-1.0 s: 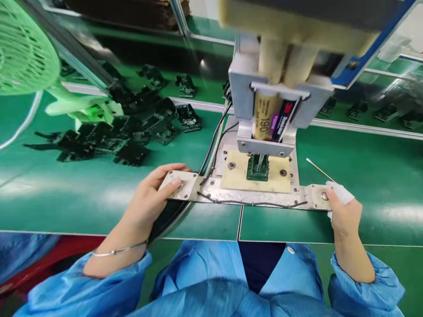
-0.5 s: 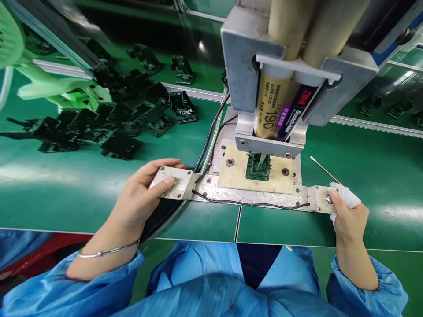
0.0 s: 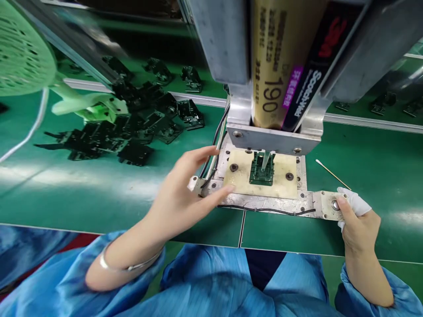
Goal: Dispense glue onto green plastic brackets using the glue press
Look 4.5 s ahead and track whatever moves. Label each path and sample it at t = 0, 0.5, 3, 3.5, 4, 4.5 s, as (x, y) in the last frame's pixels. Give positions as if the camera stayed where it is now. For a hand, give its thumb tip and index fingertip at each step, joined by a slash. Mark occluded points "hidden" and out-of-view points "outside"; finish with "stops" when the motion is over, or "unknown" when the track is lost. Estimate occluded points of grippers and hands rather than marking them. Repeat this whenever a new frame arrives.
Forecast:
green plastic bracket: hidden hidden (287, 210) (257, 199) (262, 168) (262, 170)
white wiping cloth: (354, 203) (353, 203) (318, 206) (340, 236) (369, 223) (349, 201)
left hand: (230, 184)/(217, 150) (267, 181)/(260, 161) unknown
right hand: (335, 196)/(337, 194) (335, 195)/(335, 192) (309, 204)/(309, 220) (318, 233)/(313, 247) (352, 213)/(343, 207) (329, 194)/(327, 192)

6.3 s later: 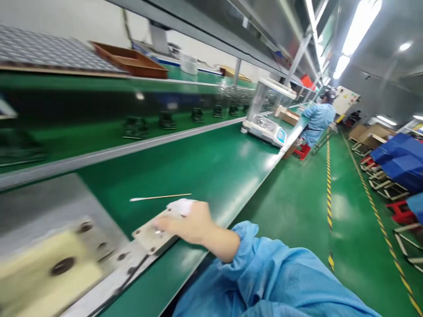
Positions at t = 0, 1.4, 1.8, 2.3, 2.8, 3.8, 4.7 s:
white wiping cloth: hidden (192, 212) (200, 210) (199, 210) (199, 210) outside (133, 301)

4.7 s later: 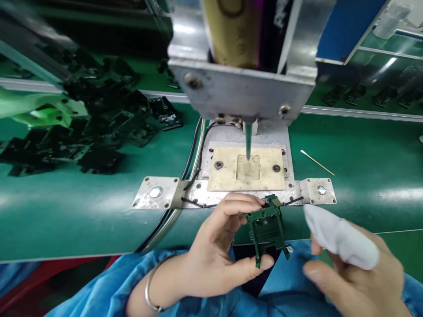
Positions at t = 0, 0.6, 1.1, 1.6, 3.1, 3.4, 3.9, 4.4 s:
green plastic bracket: hidden hidden hidden (277, 212) (247, 165) stops
white wiping cloth: (340, 236) hidden hidden (301, 201) (333, 189) stops
right hand: (298, 247)/(305, 247) (314, 90)/(318, 91) unknown

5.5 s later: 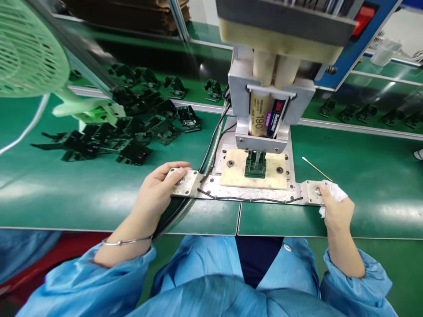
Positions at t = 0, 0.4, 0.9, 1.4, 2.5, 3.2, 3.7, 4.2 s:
green plastic bracket: (256, 164) (256, 164) (256, 164) (256, 164) (250, 289) (246, 314) outside (262, 270)
white wiping cloth: (335, 193) (334, 193) (335, 194) (333, 195) hidden (326, 277) (297, 289) (340, 271)
left hand: (188, 168)/(187, 165) (189, 168)/(187, 166) (189, 168)/(187, 167) (239, 177)/(231, 149) outside/(282, 255) (260, 279)/(290, 275) (270, 285)/(281, 284) outside/(265, 239)

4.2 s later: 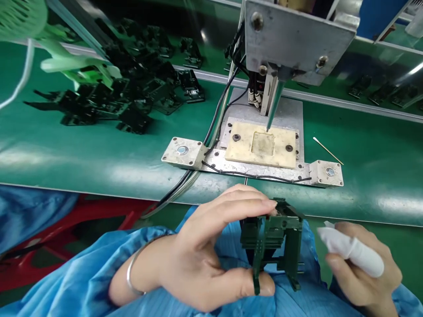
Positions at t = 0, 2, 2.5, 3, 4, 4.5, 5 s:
green plastic bracket: hidden hidden hidden (297, 168) (261, 139) stops
white wiping cloth: (350, 249) (349, 79) (339, 112) (325, 159) (349, 175) (337, 174) (338, 175)
right hand: (320, 258)/(326, 263) (340, 85)/(340, 91) unknown

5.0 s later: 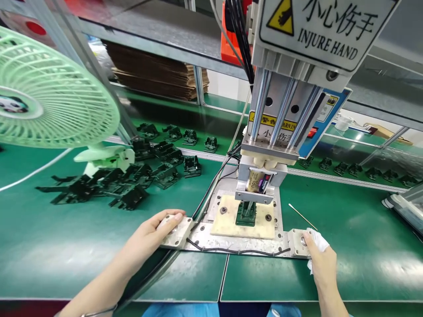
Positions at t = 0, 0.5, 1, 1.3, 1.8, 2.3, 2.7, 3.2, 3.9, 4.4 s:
green plastic bracket: (247, 214) (247, 214) (247, 214) (247, 214) (247, 214) (247, 214) (247, 214) (247, 214) (247, 214) (247, 265)
white wiping cloth: (317, 242) (316, 242) (319, 242) (321, 243) (324, 243) (323, 241) (324, 242) (324, 243) (323, 244) (336, 254)
left hand: (187, 211)/(185, 215) (185, 212)/(183, 215) (186, 214)/(183, 216) (189, 216)/(183, 218) (184, 217)/(182, 218) (181, 218)/(183, 218) (182, 218)/(183, 217) (188, 217)/(182, 210) (255, 216)/(249, 204) (254, 280)/(248, 243)
right hand: (304, 232)/(304, 233) (303, 233)/(302, 232) (304, 234)/(304, 233) (306, 233)/(308, 233) (310, 234)/(314, 233) (310, 233)/(314, 233) (310, 234)/(314, 233) (309, 236)/(314, 234) (307, 236)/(311, 234) (318, 244)/(324, 240)

